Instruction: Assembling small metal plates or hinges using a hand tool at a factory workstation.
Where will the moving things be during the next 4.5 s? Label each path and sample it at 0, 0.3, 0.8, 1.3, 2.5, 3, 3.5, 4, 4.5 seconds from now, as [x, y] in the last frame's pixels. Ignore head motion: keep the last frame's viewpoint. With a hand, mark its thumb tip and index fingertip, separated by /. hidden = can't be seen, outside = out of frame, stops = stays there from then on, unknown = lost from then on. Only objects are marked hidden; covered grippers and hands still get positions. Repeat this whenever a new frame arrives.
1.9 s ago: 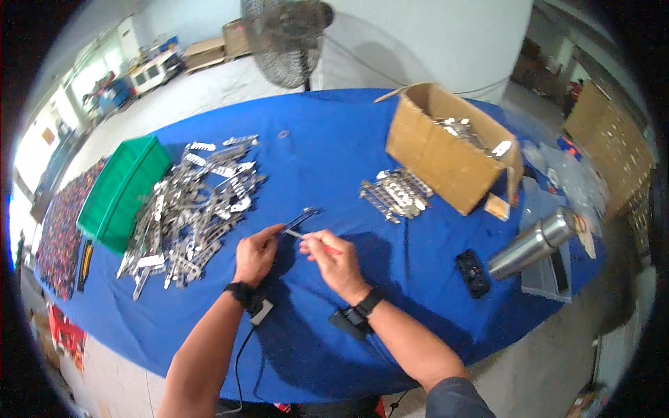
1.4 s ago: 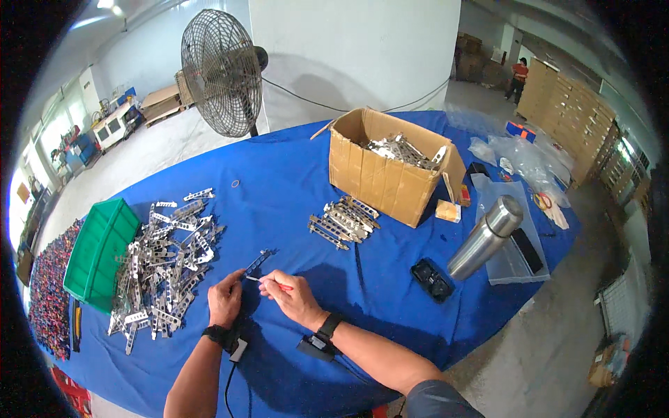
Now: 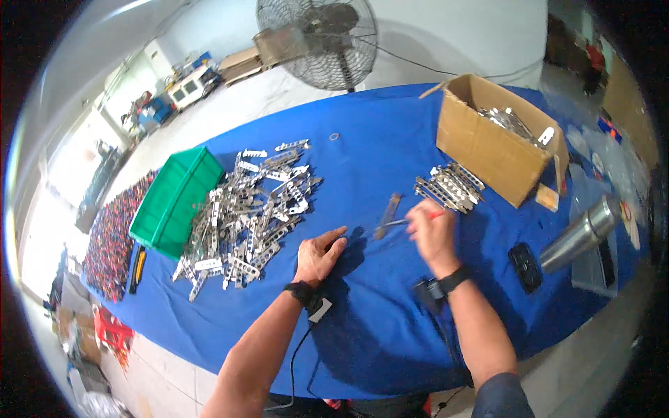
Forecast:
thin metal hand tool with red handle: [414, 218] [432, 198] [463, 192] [408, 216] [409, 216] [405, 216] [405, 216] [397, 221] [400, 220]
perforated metal hinge plate: [388, 215] [395, 212] [433, 199] stops
perforated metal hinge plate: hidden hidden hidden hidden [271, 214] [355, 220] [353, 220] [361, 218] [359, 219]
left hand: [342, 242]/[340, 230] [344, 242]/[343, 230] [350, 240]/[350, 230] [283, 221]/[278, 198] [261, 221]/[263, 218] [339, 229]/[340, 224] [335, 231]/[339, 224] [338, 227]/[344, 219] [338, 229]/[343, 219]
right hand: [416, 208]/[412, 220] [437, 185]/[430, 197] [456, 185]/[451, 194] [417, 205]/[411, 214] [416, 205]/[409, 215] [415, 205]/[407, 214] [414, 207]/[405, 215] [403, 216]/[393, 219] [406, 214]/[395, 217]

